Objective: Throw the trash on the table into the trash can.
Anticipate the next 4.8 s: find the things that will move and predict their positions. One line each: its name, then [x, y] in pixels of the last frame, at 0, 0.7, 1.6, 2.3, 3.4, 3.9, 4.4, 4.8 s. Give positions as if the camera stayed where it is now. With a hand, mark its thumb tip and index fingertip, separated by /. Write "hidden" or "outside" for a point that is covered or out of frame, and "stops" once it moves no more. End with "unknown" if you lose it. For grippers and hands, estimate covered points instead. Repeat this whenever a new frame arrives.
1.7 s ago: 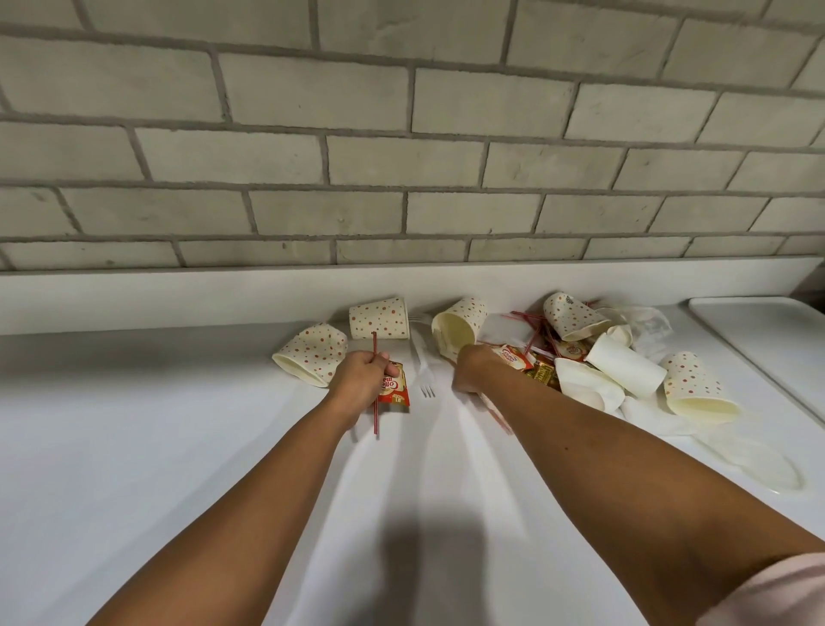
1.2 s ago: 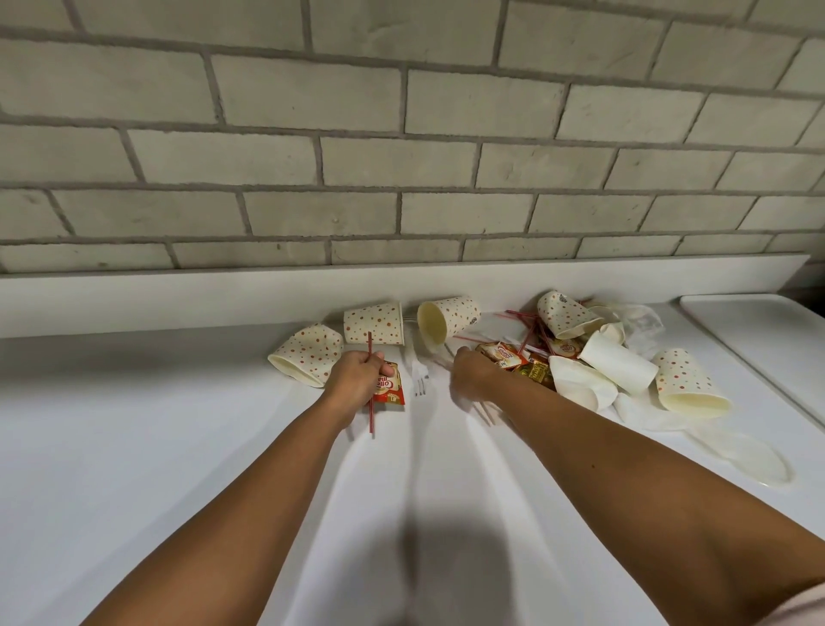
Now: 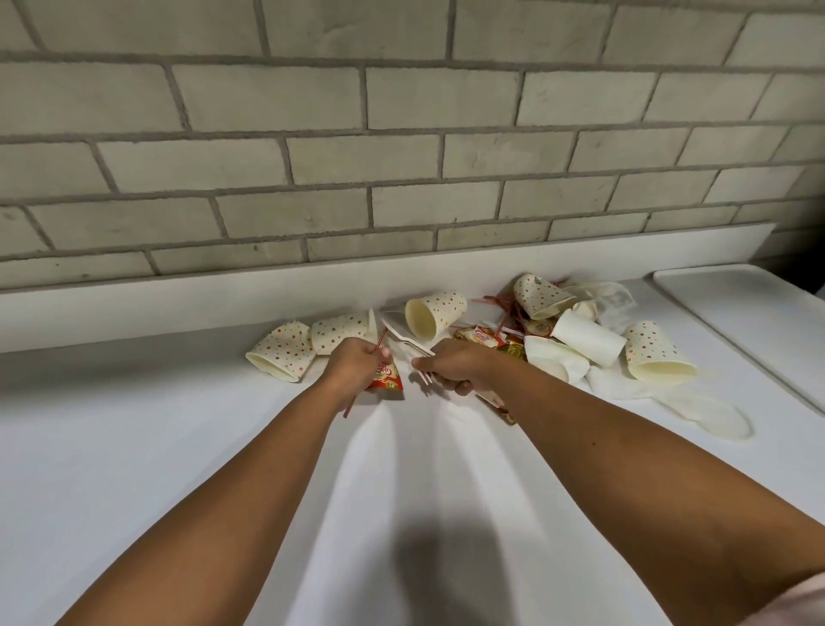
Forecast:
red sachet and red stirrer: [385, 377] [683, 426] outside hidden hidden hidden hidden hidden
bunch of plastic forks and stirrers: [423, 355] [805, 428] outside outside outside outside hidden hidden
bunch of red coffee sachets: [481, 338] [481, 338] [481, 338] [481, 338] [481, 338] [481, 338] [481, 338] [501, 402]
left hand: [385, 347]/[392, 362] [700, 402]/[698, 402] outside outside outside outside [527, 419]/[528, 415] [452, 372]/[453, 367]
right hand: [415, 362]/[430, 377] [811, 451]/outside outside outside outside outside [589, 447]/[578, 441] [510, 405]/[510, 393]

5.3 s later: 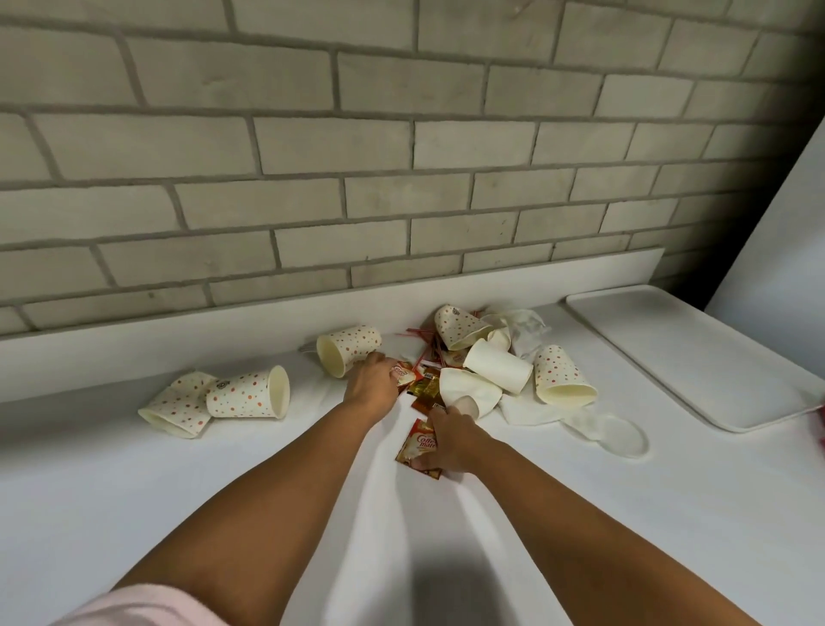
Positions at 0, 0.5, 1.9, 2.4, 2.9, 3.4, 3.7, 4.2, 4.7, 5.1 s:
crushed polka-dot paper cup: [179, 404] [179, 404] [183, 391] [203, 406] [234, 351] [470, 400] [726, 500] outside outside outside
bunch of red coffee sachets: [420, 448] [419, 447] [344, 416] [358, 433] [375, 416] [521, 428] [733, 507] outside outside outside
left hand: [390, 365]/[392, 357] [396, 399]/[363, 379] [199, 397]/[150, 390] [218, 413]/[154, 409] [242, 351]/[192, 332] [467, 387]/[440, 356] [684, 459]/[664, 424] outside outside outside
right hand: [410, 463]/[431, 417] [403, 458]/[430, 440] [332, 422]/[341, 397] [345, 443]/[354, 421] [361, 427]/[369, 402] [520, 444]/[525, 420] [728, 512]/[748, 506] outside outside outside

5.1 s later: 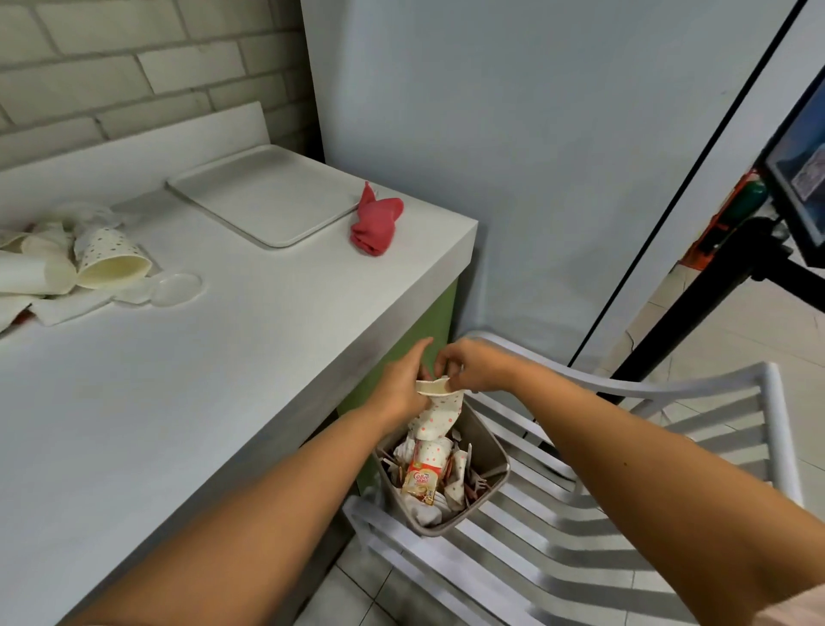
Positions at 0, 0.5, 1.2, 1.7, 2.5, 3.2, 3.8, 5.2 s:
crushed polka-dot paper cup: [437, 408] [440, 475] [445, 498] stops
left hand: [432, 401]/[430, 335] [415, 404]/[418, 347] [301, 317]/[294, 344] outside outside outside outside outside
right hand: [451, 384]/[438, 377] [460, 449]/[448, 448] [343, 363]/[352, 364] [79, 378]/[97, 369] outside outside outside outside

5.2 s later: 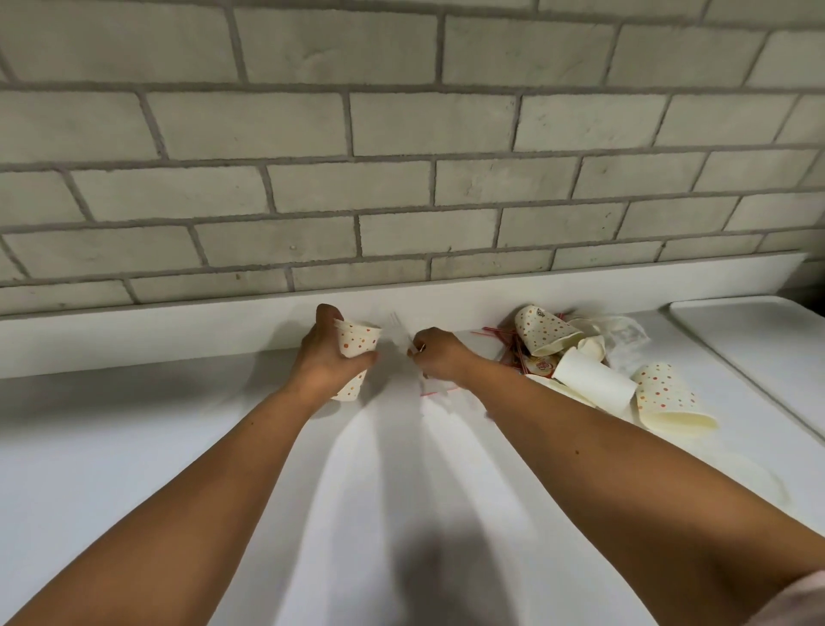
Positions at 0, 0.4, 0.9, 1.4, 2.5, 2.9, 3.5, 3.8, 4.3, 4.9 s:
polka-dot paper cup: [353, 361] [451, 363] [759, 476] outside outside stops
polka-dot paper cup: [357, 338] [461, 338] [792, 454] outside outside stops
white plastic fork: [414, 345] [533, 356] outside outside outside stops
white paper napkin: [635, 440] [635, 440] [635, 440] [635, 440] [635, 440] [635, 440] [635, 440] [653, 442] [670, 472] [623, 447]
clear plastic lid: [753, 480] [753, 480] [753, 480] [753, 480] [753, 480] [753, 480] [753, 480] [753, 480] [736, 479] [732, 486]
left hand: [379, 354]/[342, 324] [497, 360]/[459, 322] outside outside outside outside outside/[819, 558] [678, 485]/[661, 447] [674, 474]/[662, 468] [625, 411]/[656, 430]
right hand: [413, 349]/[416, 364] [543, 360]/[551, 364] outside outside outside outside outside [819, 559]/[796, 535] [767, 497]/[749, 482] [726, 499]/[741, 462]

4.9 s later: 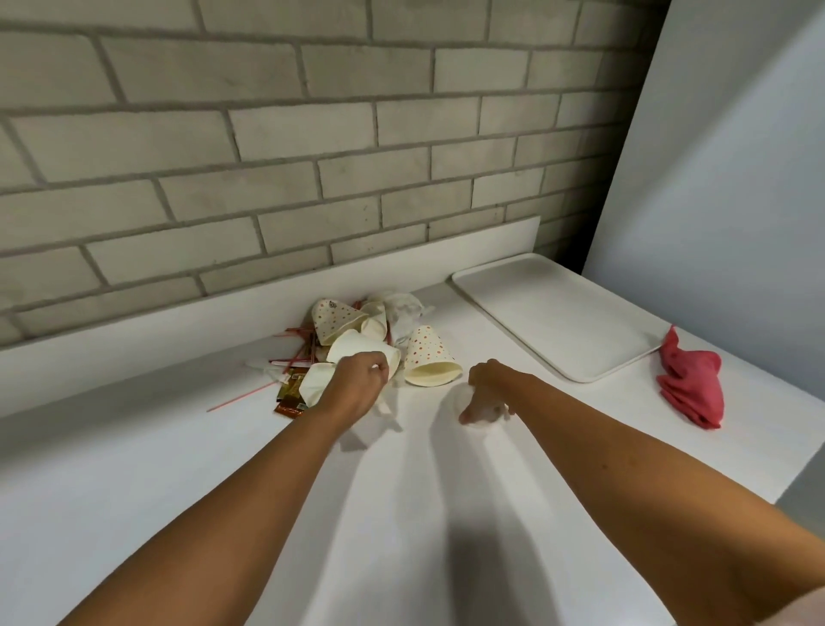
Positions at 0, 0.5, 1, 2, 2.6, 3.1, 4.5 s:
white paper napkin: [382, 405] [302, 350] hidden hidden [285, 422] [418, 426] outside
clear plastic lid: [480, 410] [479, 413] [434, 415] [397, 373] [404, 388] [491, 420] outside
crushed white paper cup: [317, 383] [317, 383] [338, 396] [363, 384] [371, 404] [469, 454] outside
gold foil sachet: [291, 395] [291, 395] [297, 393] [308, 389] [311, 417] [431, 406] outside
left hand: [368, 376]/[386, 385] [310, 343]/[308, 349] [338, 390]/[319, 395] [327, 402]/[274, 391] [314, 417]/[305, 413] [433, 418]/[432, 417] outside
right hand: [456, 423]/[475, 391] [453, 430]/[480, 398] [436, 398]/[441, 400] [387, 365]/[384, 353] [388, 384]/[386, 375] [474, 413]/[477, 401] outside

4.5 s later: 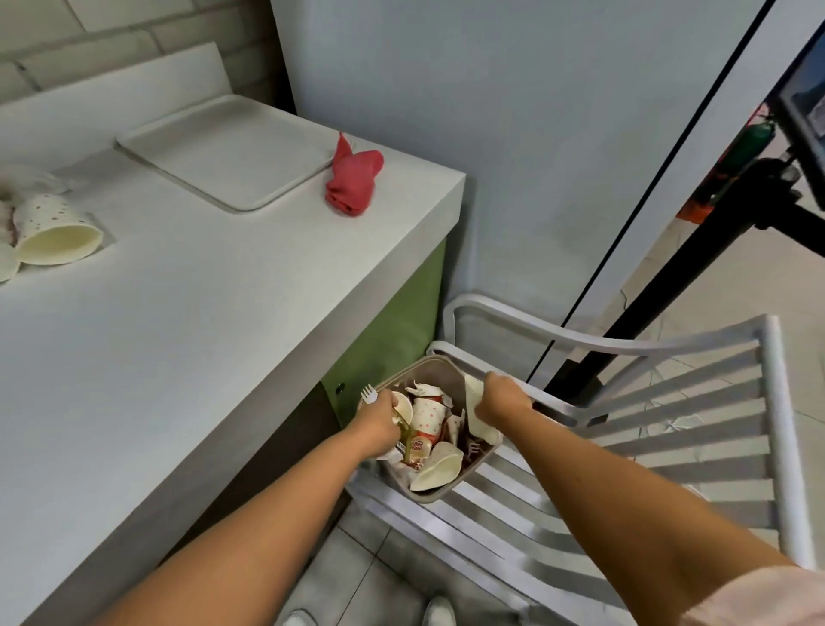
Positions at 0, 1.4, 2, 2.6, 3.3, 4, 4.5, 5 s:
white paper napkin: [391, 456] [413, 455] [413, 455] hidden hidden hidden hidden hidden
clear plastic lid: [486, 419] [466, 429] [466, 429] hidden hidden hidden hidden hidden
crushed white paper cup: [478, 408] [459, 417] [459, 417] hidden hidden hidden hidden hidden
flattened polka-dot paper cup: [54, 230] [54, 230] [54, 230] [54, 230] [21, 233] [109, 259] [66, 242] outside
left hand: [390, 426]/[395, 403] [406, 395]/[389, 370] [270, 280]/[278, 280] [13, 299]/[12, 291] outside outside outside outside
right hand: [478, 406]/[488, 385] [438, 397]/[442, 406] [293, 324]/[313, 329] [68, 310]/[79, 314] outside [98, 260]/[42, 226] [22, 268]/[7, 228] outside

